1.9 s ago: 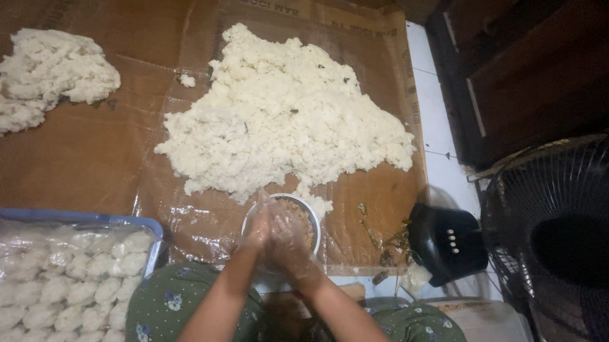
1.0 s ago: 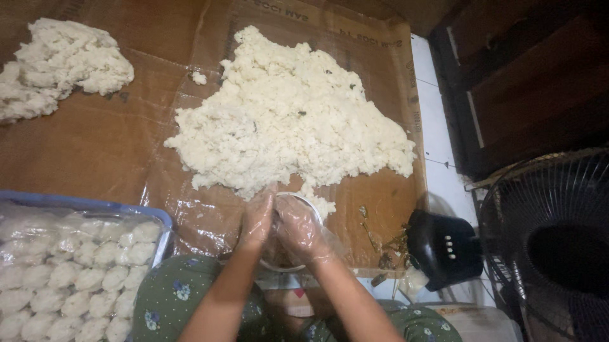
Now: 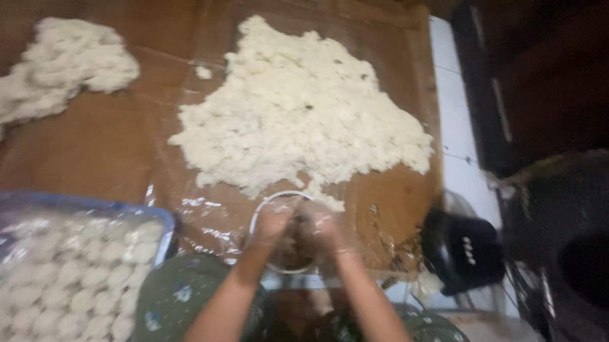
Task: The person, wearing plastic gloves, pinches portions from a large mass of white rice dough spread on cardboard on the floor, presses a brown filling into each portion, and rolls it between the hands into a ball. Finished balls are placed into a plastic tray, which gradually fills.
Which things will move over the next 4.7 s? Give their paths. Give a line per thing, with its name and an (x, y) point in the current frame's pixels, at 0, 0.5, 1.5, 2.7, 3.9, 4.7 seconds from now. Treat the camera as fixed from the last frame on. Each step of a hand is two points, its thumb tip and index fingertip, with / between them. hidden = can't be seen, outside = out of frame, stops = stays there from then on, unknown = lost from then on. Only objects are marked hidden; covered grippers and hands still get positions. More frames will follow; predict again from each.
white rice dough ball: (284, 210) (262, 189) hidden hidden hidden hidden
left hand: (293, 204)/(292, 204) (258, 203)/(260, 190) (264, 213)/(263, 208) (305, 189)/(302, 188) (283, 198)/(281, 188) (283, 198)/(286, 183)
right hand: (309, 217)/(307, 212) (337, 211)/(335, 201) (328, 212)/(330, 198) (345, 205)/(342, 196) (295, 231)/(296, 233) (310, 238)/(307, 235)

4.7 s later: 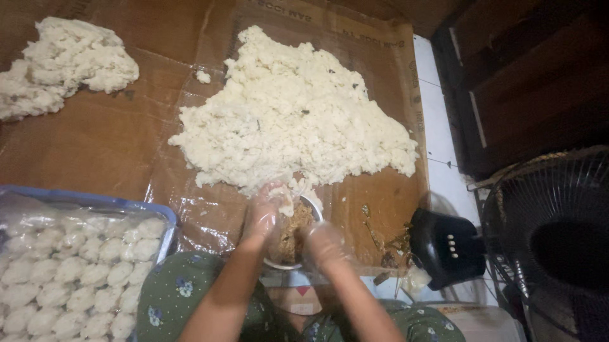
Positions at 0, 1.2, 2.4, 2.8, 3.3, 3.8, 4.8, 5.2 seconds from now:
white rice dough ball: (283, 199) (284, 209) (278, 210) (310, 203) hidden hidden hidden hidden
white rice dough ball: hidden hidden hidden hidden hidden (335, 203) (275, 207) (280, 199)
left hand: (280, 199)/(283, 184) (274, 186)/(288, 199) (279, 195)/(278, 190) (311, 198)/(310, 195) (131, 233)/(114, 229) (149, 238)/(146, 235) (263, 186)/(268, 193) (274, 191)/(273, 185)
right hand: (306, 237)/(303, 235) (281, 216)/(279, 201) (282, 209)/(276, 202) (327, 168)/(330, 167) (339, 192)/(339, 188) (336, 202)/(336, 201) (276, 215)/(279, 189) (280, 224)/(281, 224)

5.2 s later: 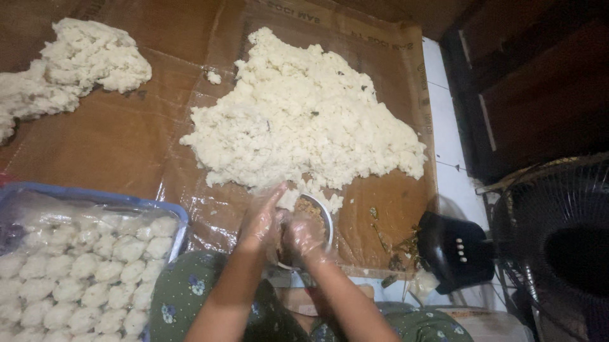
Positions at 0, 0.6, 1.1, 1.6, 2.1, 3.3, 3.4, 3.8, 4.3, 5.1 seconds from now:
white rice dough ball: (288, 199) (287, 208) (289, 208) (289, 214) (279, 206) (289, 203) (291, 198) (187, 209) (140, 222) hidden
left hand: (283, 192)/(282, 186) (284, 199)/(290, 189) (279, 196)/(291, 195) (283, 192)/(280, 192) (269, 187)/(270, 186) (278, 184)/(296, 198) (285, 183)/(297, 191) (194, 203)/(201, 193) (151, 213)/(146, 215) (293, 204)/(298, 186)
right hand: (288, 225)/(288, 225) (300, 208)/(293, 197) (302, 211)/(298, 204) (282, 216)/(280, 197) (288, 197)/(280, 187) (305, 204)/(303, 195) (297, 204)/(295, 192) (310, 202)/(305, 189) (341, 211)/(341, 202) (326, 207)/(330, 202)

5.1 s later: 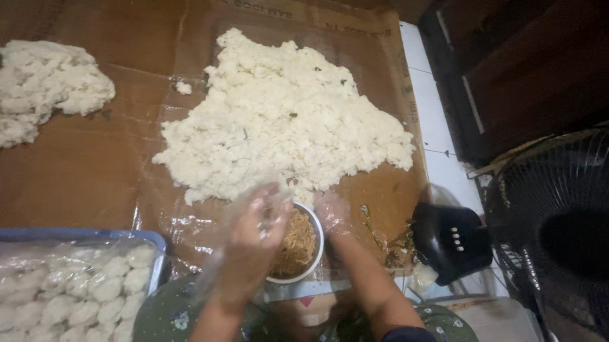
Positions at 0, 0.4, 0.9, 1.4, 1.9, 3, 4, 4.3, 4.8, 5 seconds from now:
white rice dough ball: hidden (336, 205) (317, 207) (291, 208) (268, 202) (275, 207) (276, 203) (269, 209) (269, 214) (265, 202)
left hand: (275, 219)/(278, 199) (269, 196)/(268, 193) (277, 199)/(274, 195) (276, 190)/(287, 193) (256, 184)/(261, 187) (271, 210)/(271, 193) (263, 188)/(268, 196) (257, 189)/(261, 194) (265, 197)/(265, 200) (253, 187)/(262, 198)
right hand: (317, 209)/(321, 203) (331, 195)/(334, 196) (329, 196)/(329, 197) (299, 207)/(293, 195) (279, 214)/(278, 200) (294, 216)/(293, 214) (278, 198)/(275, 189) (269, 208)/(261, 192) (272, 221)/(272, 219) (291, 202)/(288, 202)

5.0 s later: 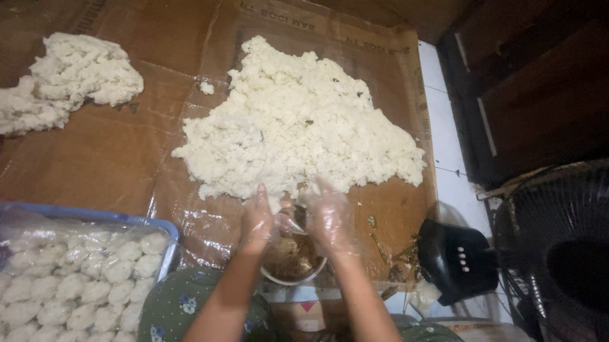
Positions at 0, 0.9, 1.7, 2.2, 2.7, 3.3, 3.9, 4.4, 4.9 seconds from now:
white rice dough ball: (274, 204) (293, 207) (239, 189) (126, 229) hidden hidden hidden hidden hidden
left hand: (264, 188)/(271, 200) (293, 195)/(289, 190) (244, 188)/(244, 181) (135, 226)/(139, 220) (144, 228)/(143, 223) (170, 231)/(151, 227) (288, 217)/(279, 209) (267, 214)/(273, 215) (269, 217)/(266, 217)
right hand: (301, 205)/(298, 205) (296, 219)/(295, 209) (323, 211)/(320, 202) (395, 242)/(391, 229) (454, 281)/(454, 264) (430, 206)/(421, 192) (300, 170)/(307, 157) (289, 164)/(304, 166) (292, 179)/(305, 176)

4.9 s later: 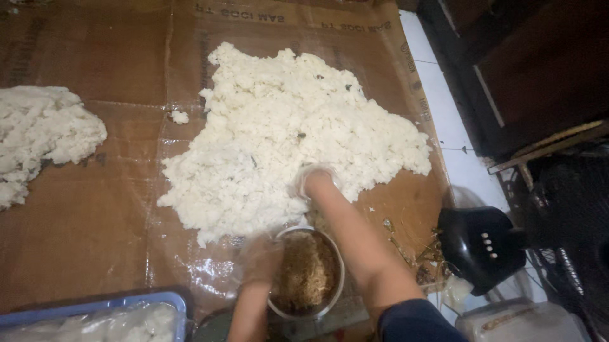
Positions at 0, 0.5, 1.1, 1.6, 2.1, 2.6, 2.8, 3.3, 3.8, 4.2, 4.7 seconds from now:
left hand: (277, 239)/(275, 239) (272, 243)/(269, 244) (285, 229)/(279, 226) (286, 231)/(283, 225) (290, 228)/(286, 224) (277, 223)/(277, 220) (272, 236)/(271, 235) (291, 237)/(283, 235) (294, 247)/(301, 229) (295, 242)/(301, 226) (294, 252)/(302, 223)
right hand: (293, 193)/(306, 186) (329, 235)/(322, 215) (299, 192)/(296, 190) (305, 202)/(305, 201) (311, 199)/(308, 200) (380, 220)/(383, 204) (340, 247)/(346, 221) (319, 211)/(317, 204) (299, 199)/(300, 198) (322, 223)/(324, 223) (321, 228)/(319, 225)

